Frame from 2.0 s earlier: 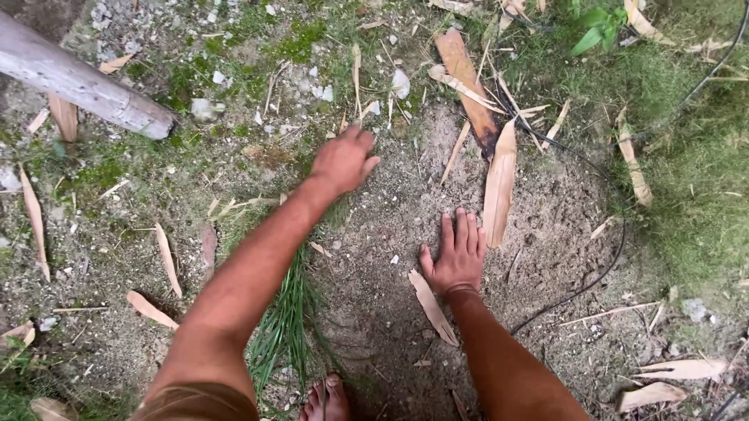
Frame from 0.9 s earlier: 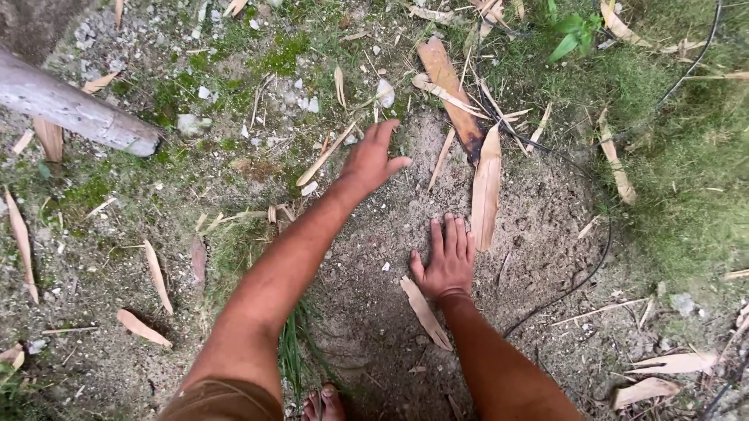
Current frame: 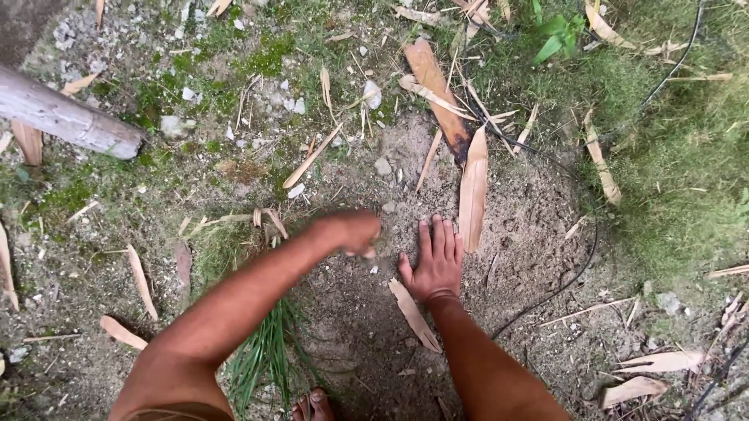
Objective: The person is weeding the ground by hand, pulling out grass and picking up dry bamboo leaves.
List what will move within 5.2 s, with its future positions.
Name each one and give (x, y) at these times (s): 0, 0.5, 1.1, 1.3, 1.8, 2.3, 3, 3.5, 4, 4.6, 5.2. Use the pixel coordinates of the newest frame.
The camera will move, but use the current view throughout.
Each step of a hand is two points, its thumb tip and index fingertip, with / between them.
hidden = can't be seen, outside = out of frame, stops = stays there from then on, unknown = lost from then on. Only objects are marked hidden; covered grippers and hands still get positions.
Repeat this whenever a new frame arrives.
pointed dry bamboo leaf: (311, 158) (302, 170) (318, 139) (322, 139) (307, 159) stops
left hand: (370, 262)/(363, 257) (343, 158)/(343, 146) (317, 163)/(320, 164) (346, 172)/(344, 167) (356, 187)/(354, 188) (361, 200)/(370, 206) (323, 171)/(323, 171) (320, 196)/(311, 193) (317, 166)/(312, 166) (360, 195)/(358, 195) (406, 206)/(410, 200)

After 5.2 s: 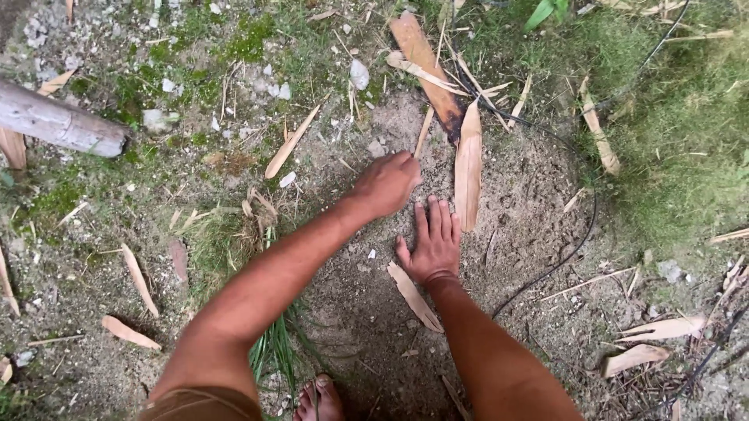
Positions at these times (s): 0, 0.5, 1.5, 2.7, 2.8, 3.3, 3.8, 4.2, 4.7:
bundle of long green grass: (274, 333) (274, 333) (274, 333) (274, 333) (274, 333) (272, 348) (266, 342) (274, 326) (274, 326)
clump of fine grass and dry leaf scraps: (225, 243) (225, 243) (225, 243) (225, 243) (225, 243) (206, 259) (152, 277) (148, 271) (148, 271)
narrow pale dry bamboo leaf: (376, 175) (376, 175) (376, 175) (383, 218) (351, 237) (284, 231) (194, 247) stops
left hand: (404, 189)/(408, 183) (422, 145)/(431, 137) (409, 85)/(416, 79) (348, 238)/(358, 228) (324, 250)/(333, 238) (293, 286)/(280, 244) (278, 246)/(259, 230) (291, 213)/(301, 204) (291, 210)/(282, 212)
right hand: (400, 238)/(422, 205) (398, 239)/(421, 206) (403, 236)/(425, 203) (414, 250)/(435, 215) (414, 251)/(434, 217) (351, 279)/(346, 258) (343, 228)/(340, 212) (315, 219)/(319, 193) (317, 214)/(323, 210)

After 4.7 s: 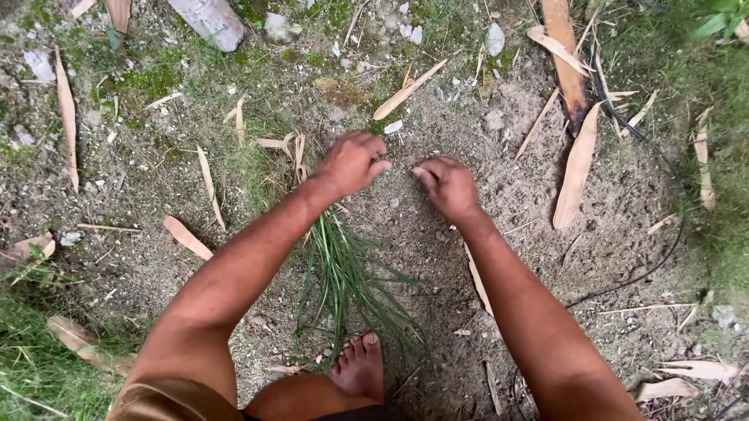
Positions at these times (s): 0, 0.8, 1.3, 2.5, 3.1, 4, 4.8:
bundle of long green grass: (339, 267) (339, 267) (339, 267) (339, 267) (308, 275) (325, 269) (325, 269)
clump of fine grass and dry leaf scraps: (269, 164) (269, 164) (269, 164) (269, 164) (264, 153) (252, 152) (258, 143)
narrow pale dry bamboo leaf: (300, 156) (300, 156) (300, 156) (300, 156) (278, 128) hidden hidden
left hand: (385, 162)/(374, 161) (418, 189)/(410, 170) (407, 178)/(390, 180) (382, 238)/(363, 220) (324, 198)/(318, 194) (379, 135)/(370, 126) (337, 80)/(337, 77)
right hand: (413, 174)/(417, 172) (462, 156)/(467, 158) (462, 169)/(464, 165) (419, 186)/(423, 194) (432, 206)/(433, 212) (441, 182)/(466, 156) (442, 178)/(469, 148)

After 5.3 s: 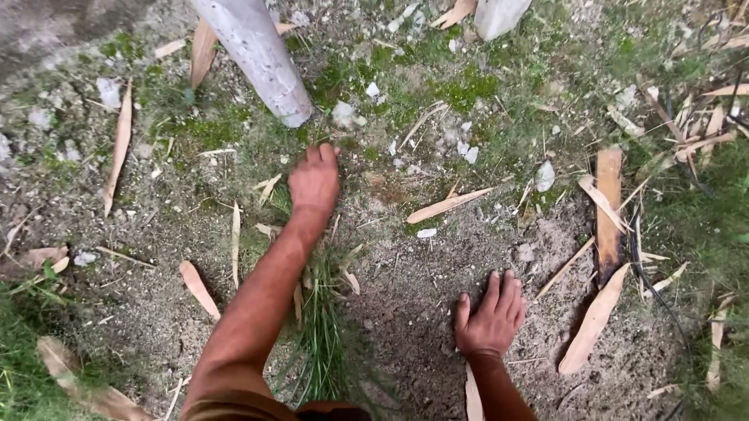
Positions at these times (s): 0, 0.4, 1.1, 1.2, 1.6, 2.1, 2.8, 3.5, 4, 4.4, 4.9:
clump of fine grass and dry leaf scraps: (279, 228) (282, 233) (235, 266) (234, 260) (234, 260) (234, 260) (214, 266) (204, 265) (211, 285) stops
left hand: (332, 152)/(323, 158) (354, 192)/(348, 193) (280, 248)/(254, 218) (301, 236)/(254, 192) (298, 150)/(254, 126) (254, 137)/(271, 139) (306, 200)/(276, 195) (304, 180)/(263, 171) (303, 196)/(293, 207) (328, 198)/(321, 191) (366, 297)/(357, 303)
right hand: (467, 295)/(498, 272) (460, 294)/(494, 271) (407, 277)/(438, 248) (405, 277)/(436, 249) (406, 280)/(436, 251) (407, 278)/(439, 250) (404, 278)/(436, 250) (400, 279)/(431, 251) (401, 281)/(434, 252) (406, 286)/(438, 257) (403, 293)/(433, 262)

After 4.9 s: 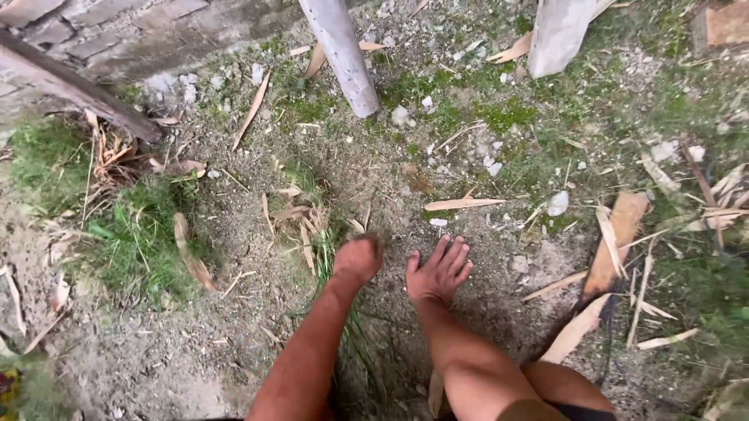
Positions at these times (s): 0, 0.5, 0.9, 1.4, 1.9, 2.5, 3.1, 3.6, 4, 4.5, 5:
thin curved dry bamboo leaf: (460, 134) (460, 134) (460, 134) (460, 134) (460, 134) (460, 134) (453, 138) (447, 141) (441, 144) stops
left hand: (383, 239)/(377, 246) (388, 239)/(381, 229) (394, 201)/(391, 190) (395, 122)/(394, 117) (423, 115)/(413, 107) (420, 98)/(419, 103) (451, 135)/(451, 114) (474, 175)/(478, 156) (477, 165)/(480, 168) (498, 160)/(492, 150) (492, 162)/(492, 153)
right hand: (417, 254)/(450, 236) (418, 257)/(444, 239) (449, 256)/(486, 243) (449, 246)/(487, 232) stops

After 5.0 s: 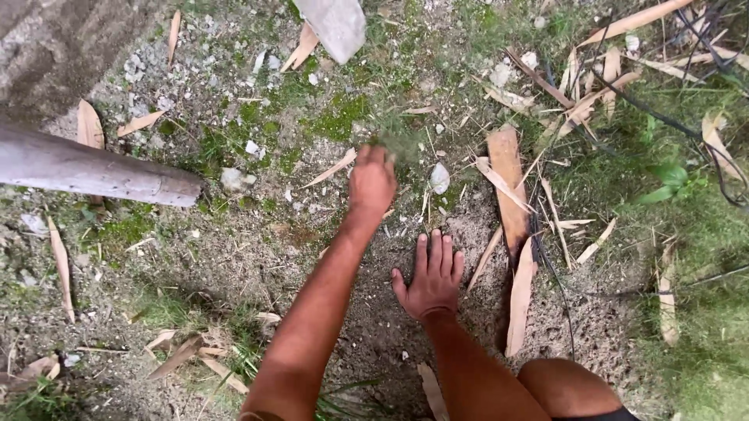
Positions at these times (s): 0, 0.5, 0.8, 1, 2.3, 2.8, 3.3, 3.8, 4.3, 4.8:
small tuft of fine green grass: (396, 145) (396, 120) (403, 145) (404, 146) (409, 155) (410, 178) (422, 190) (370, 221) (413, 267) (344, 280)
left hand: (391, 161)/(385, 149) (383, 126)/(394, 110) (395, 147)/(402, 135) (392, 165)/(401, 143) (411, 173)/(416, 156) (419, 193)/(405, 192) (429, 190)/(431, 185) (370, 229)/(366, 213) (418, 271)/(424, 259) (354, 286)/(345, 272)
right hand: (398, 271)/(426, 236) (397, 269)/(428, 235) (398, 269)/(427, 234) (398, 268)/(427, 235) (398, 267)/(427, 233) (396, 267)/(424, 233) (398, 277)/(426, 243) (381, 287)/(410, 248) (396, 275)/(420, 249) (351, 289)/(352, 281)

